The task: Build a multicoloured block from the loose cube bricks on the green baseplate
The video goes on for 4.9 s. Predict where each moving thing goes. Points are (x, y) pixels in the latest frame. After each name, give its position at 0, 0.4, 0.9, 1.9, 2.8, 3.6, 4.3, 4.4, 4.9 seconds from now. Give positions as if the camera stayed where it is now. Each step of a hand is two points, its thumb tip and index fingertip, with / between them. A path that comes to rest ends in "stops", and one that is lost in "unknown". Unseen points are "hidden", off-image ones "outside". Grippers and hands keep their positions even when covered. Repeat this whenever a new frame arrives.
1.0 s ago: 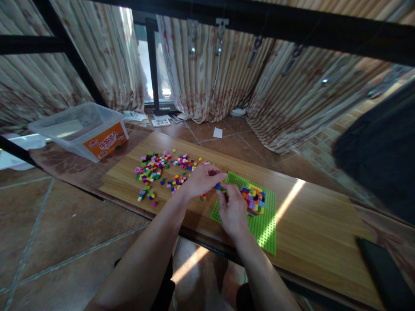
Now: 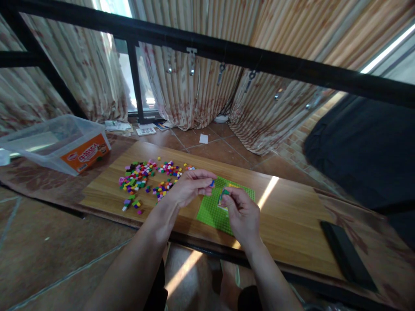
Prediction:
green cube brick: (225, 193) (246, 191) (255, 186) (251, 190) (242, 188) (241, 188) hidden hidden hidden
left hand: (215, 183)/(216, 180) (214, 179)/(215, 175) (214, 180)/(212, 176) (227, 188)/(227, 186) (224, 186)/(223, 184) stops
right hand: (226, 196)/(224, 191) (240, 193)/(240, 189) (251, 188)/(253, 185) (250, 189)/(250, 186) (245, 191)/(240, 182) (244, 190)/(241, 182) (245, 191)/(237, 184) stops

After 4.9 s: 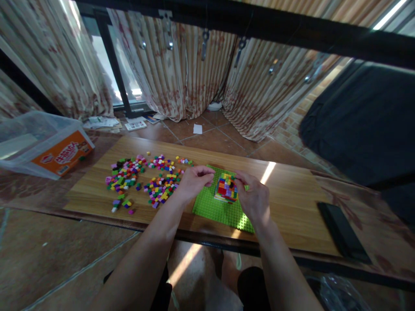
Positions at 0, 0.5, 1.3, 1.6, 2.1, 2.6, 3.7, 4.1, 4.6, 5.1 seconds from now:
right hand: (239, 180)/(233, 173) (239, 180)/(232, 174) (239, 180)/(235, 172) (243, 178)/(242, 170) (235, 176)/(236, 174) (232, 177)/(235, 174) (247, 172)/(246, 171) (246, 175)/(245, 174) (238, 184)/(237, 183) (235, 184)/(235, 183)

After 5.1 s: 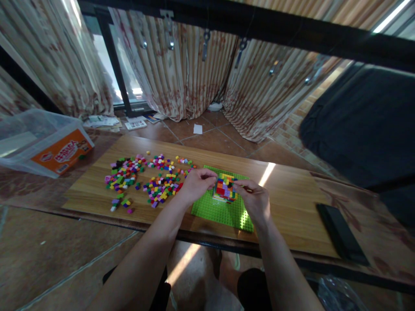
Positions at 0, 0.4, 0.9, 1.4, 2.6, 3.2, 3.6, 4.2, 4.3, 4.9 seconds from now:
right hand: (234, 185)/(235, 183) (233, 183)/(232, 183) (235, 183)/(230, 183) (246, 180)/(243, 179) (236, 189)/(235, 184) (230, 189)/(231, 183) (232, 186)/(233, 183) stops

